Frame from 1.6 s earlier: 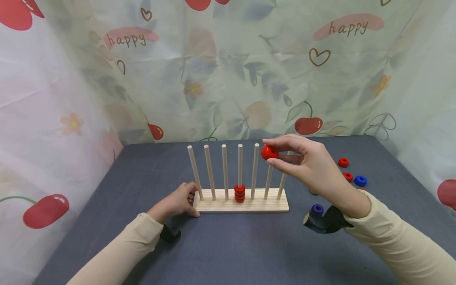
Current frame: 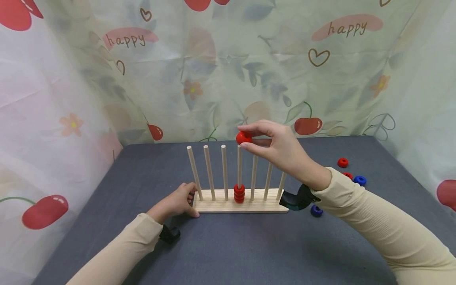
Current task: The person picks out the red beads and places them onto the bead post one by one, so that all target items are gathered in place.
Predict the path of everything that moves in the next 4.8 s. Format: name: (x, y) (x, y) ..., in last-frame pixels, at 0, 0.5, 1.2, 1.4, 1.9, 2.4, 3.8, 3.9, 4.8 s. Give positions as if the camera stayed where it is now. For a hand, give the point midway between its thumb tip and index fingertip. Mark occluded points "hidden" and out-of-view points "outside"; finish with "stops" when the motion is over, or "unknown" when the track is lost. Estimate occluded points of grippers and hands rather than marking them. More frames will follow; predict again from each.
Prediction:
red wooden bead: (244, 139) (243, 139) (242, 141) (241, 141) (241, 143) (239, 184) stops
right hand: (240, 140) (239, 140) (238, 142) (237, 143) (237, 144) (237, 144) (242, 140) (244, 141) (276, 149)

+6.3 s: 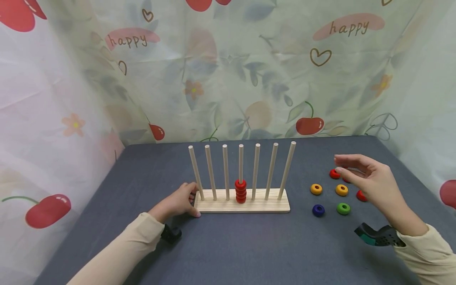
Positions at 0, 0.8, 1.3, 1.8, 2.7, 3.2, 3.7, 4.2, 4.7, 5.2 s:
red wooden bead: (362, 196) (362, 196) (362, 196) (362, 196) (363, 195) (363, 194) (363, 194) (364, 191) (361, 189) (351, 187)
right hand: (332, 164) (352, 172) (353, 176) (355, 183) (352, 192) (352, 192) (353, 191) (353, 188) (351, 186) (339, 183)

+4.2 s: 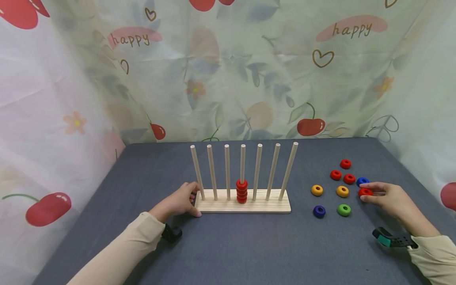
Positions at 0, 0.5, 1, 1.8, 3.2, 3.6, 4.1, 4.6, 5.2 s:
red wooden bead: (366, 193) (362, 191) (352, 189) (337, 189) (320, 191) (316, 191) (309, 189) (304, 189) (301, 184)
right hand: (354, 189) (352, 187) (340, 185) (325, 185) (309, 188) (306, 188) (301, 188) (295, 187) (293, 182)

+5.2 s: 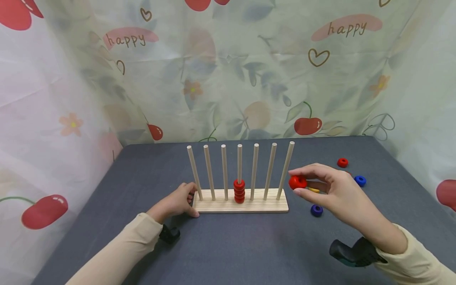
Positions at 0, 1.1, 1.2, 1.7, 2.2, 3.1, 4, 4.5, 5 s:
red wooden bead: (298, 183) (289, 160) (288, 157) (280, 142) (265, 131) (243, 133) (242, 139) (241, 142) (240, 143)
right hand: (289, 181) (281, 161) (280, 159) (274, 144) (260, 132) (239, 133) (237, 140) (236, 143) (235, 145)

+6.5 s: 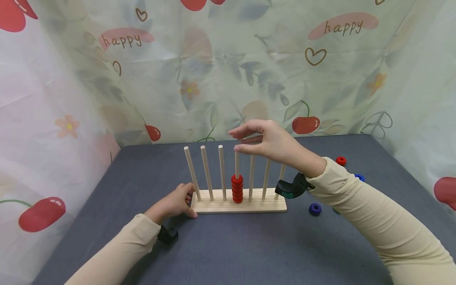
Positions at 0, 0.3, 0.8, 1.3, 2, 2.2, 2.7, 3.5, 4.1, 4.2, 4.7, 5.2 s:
right hand: (233, 144) (239, 139) (259, 136) (277, 141) (310, 145) (318, 144) (329, 145) (336, 151) (337, 156) (337, 158) (337, 164) (335, 169)

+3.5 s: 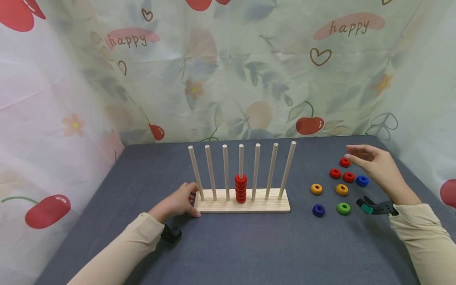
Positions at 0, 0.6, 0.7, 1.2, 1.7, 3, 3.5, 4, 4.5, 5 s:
red wooden bead: (348, 177) (348, 177) (348, 177) (348, 177) (348, 177) (349, 176) (350, 176) (353, 171) (353, 169) (350, 166)
right hand: (341, 152) (341, 157) (341, 159) (341, 166) (339, 170) (339, 175) (340, 174) (342, 171) (342, 168) (337, 164)

